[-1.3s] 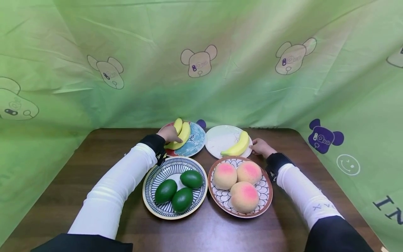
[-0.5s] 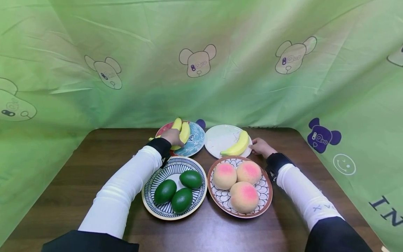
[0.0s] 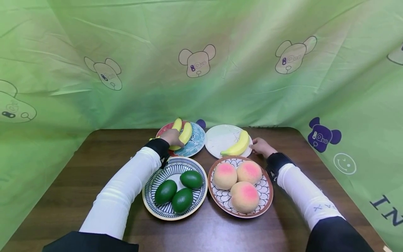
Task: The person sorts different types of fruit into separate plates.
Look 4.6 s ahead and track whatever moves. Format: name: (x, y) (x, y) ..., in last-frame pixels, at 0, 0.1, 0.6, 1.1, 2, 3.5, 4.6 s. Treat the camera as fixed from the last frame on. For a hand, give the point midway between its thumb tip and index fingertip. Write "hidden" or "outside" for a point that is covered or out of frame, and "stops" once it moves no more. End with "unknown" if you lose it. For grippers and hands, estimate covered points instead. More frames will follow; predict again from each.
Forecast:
yellow banana: (184, 137) (185, 137) (185, 135) (189, 134) (196, 131) (203, 129) (214, 130)
left hand: (179, 145) (179, 144) (181, 142) (185, 141) (191, 140) (199, 137) (208, 138)

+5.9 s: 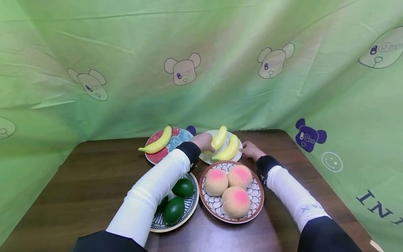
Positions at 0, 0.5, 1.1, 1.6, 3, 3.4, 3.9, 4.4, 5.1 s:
yellow banana: (159, 143) (159, 143) (159, 143) (159, 143) (159, 143) (159, 143) (151, 143) (153, 143) (154, 142)
left hand: (212, 150) (214, 154) (214, 154) (214, 154) (172, 131) (158, 139) (157, 145) stops

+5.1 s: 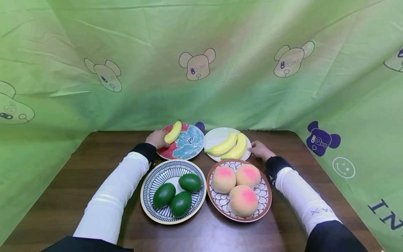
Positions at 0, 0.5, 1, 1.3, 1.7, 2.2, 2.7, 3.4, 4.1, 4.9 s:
yellow banana: (171, 137) (170, 137) (171, 136) (174, 135) (179, 133) (188, 132) (198, 132) (209, 132) (215, 134) (219, 137)
left hand: (166, 143) (164, 143) (165, 142) (167, 142) (172, 140) (181, 138) (192, 138) (203, 139) (209, 141) (213, 144)

